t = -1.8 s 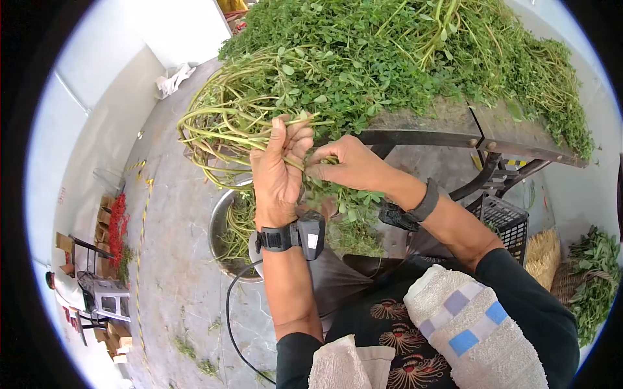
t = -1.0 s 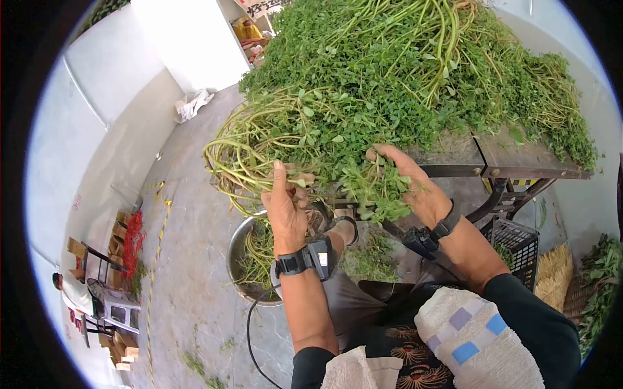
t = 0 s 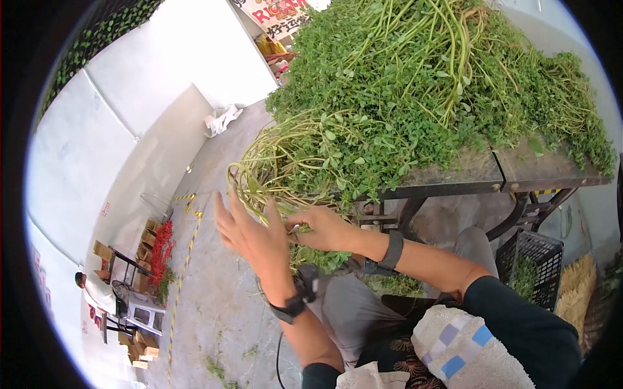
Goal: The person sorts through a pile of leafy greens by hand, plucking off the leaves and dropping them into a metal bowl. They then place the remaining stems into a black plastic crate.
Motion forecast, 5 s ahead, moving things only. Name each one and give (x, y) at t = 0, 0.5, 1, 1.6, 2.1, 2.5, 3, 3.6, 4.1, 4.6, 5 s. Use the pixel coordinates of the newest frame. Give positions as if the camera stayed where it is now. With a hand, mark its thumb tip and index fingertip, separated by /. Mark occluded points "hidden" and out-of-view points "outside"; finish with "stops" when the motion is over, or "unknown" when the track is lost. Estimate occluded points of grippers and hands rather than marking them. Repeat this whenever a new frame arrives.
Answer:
bunch of long-stemmed greens: (287, 160) (306, 154) (296, 159) (289, 167) (275, 166) (284, 163) (288, 173) (287, 171) (281, 168) (274, 167) (266, 170)
handful of plucked leafy sprigs: (321, 257) (355, 263) (389, 243) (333, 191) (299, 183) (325, 202) (347, 196) (345, 176) (339, 207) (313, 188) (311, 189)
left hand: (265, 201)/(227, 184) (272, 147)/(251, 144) (249, 172)/(238, 166) (259, 181)/(252, 171) (269, 178)/(264, 170) (274, 168)/(279, 174) (259, 176)/(270, 173) (259, 188)/(250, 181) (283, 175)/(292, 185) (283, 185)/(290, 194) (281, 188)/(289, 194)
right hand: (293, 238)/(288, 230) (324, 247)/(323, 243) (360, 215)/(357, 213) (290, 161)/(301, 155) (266, 164)/(274, 158) (286, 184)/(298, 179) (307, 169)/(329, 170) (308, 163)/(317, 153) (305, 190)/(310, 175) (275, 181)/(278, 178) (274, 181)/(275, 183)

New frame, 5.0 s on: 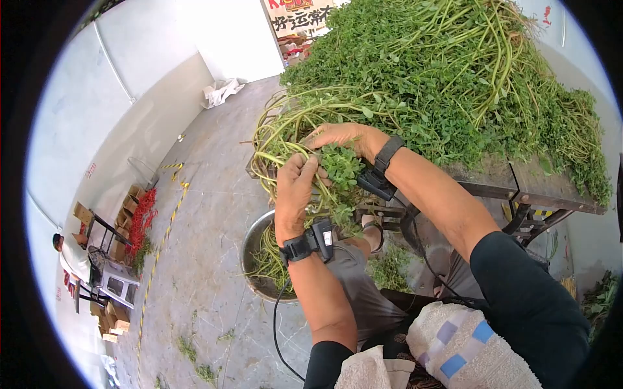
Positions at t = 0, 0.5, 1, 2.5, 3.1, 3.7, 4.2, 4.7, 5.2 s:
bunch of long-stemmed greens: (300, 134) (303, 137) (304, 136) (312, 143) (314, 138) stops
handful of plucked leafy sprigs: (340, 165) (341, 164) (342, 170) (397, 189) (399, 198) (397, 160) (376, 199) (377, 166) (371, 187)
left hand: (315, 156)/(321, 165) (310, 155)/(318, 159) (308, 155)/(316, 159) (321, 138)/(325, 148) (324, 137)/(327, 146) (313, 136)/(321, 139) (321, 135)/(326, 141) (324, 135)/(326, 136) (336, 142)/(340, 140)
right hand: (302, 150)/(299, 153) (310, 142)/(303, 141) (303, 152)/(307, 157) (362, 161)/(364, 163) (368, 167)/(371, 167) (385, 116)/(387, 132) (347, 167)/(354, 177) (360, 122)/(362, 133) (346, 150)/(347, 159)

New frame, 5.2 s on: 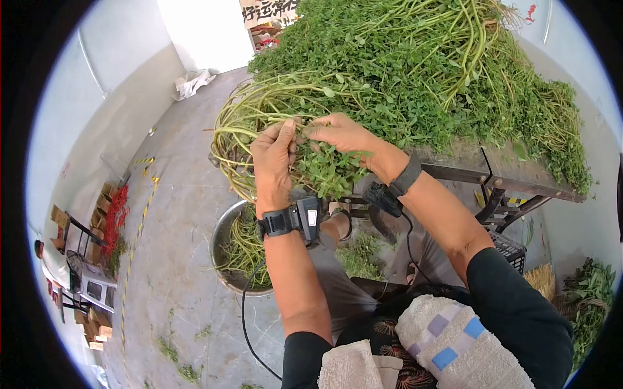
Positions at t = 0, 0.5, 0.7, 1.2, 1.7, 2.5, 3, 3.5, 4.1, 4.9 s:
bunch of long-stemmed greens: (271, 117) (283, 112) (283, 114) (295, 115) (318, 115) (299, 118) (279, 115) (302, 122) (431, 26) (320, 92)
handful of plucked leafy sprigs: (331, 169) (376, 228) (424, 223) (456, 235) (458, 237) hidden hidden hidden hidden hidden
left hand: (293, 123)/(298, 121) (278, 119)/(287, 120) (278, 110)/(285, 109) (245, 70)/(269, 76) (264, 91)/(283, 96) (278, 123)/(278, 126) (259, 129)/(258, 141) (257, 132)/(259, 130) outside (294, 78)/(276, 78)
right hand: (304, 132)/(306, 141) (339, 229)/(336, 226) (398, 204)/(396, 206) (448, 205)/(444, 211) (453, 207)/(449, 210) (496, 182)/(497, 160) (284, 86)/(292, 73) (291, 161)/(287, 139) (375, 41)/(393, 11) (374, 35)/(374, 34)

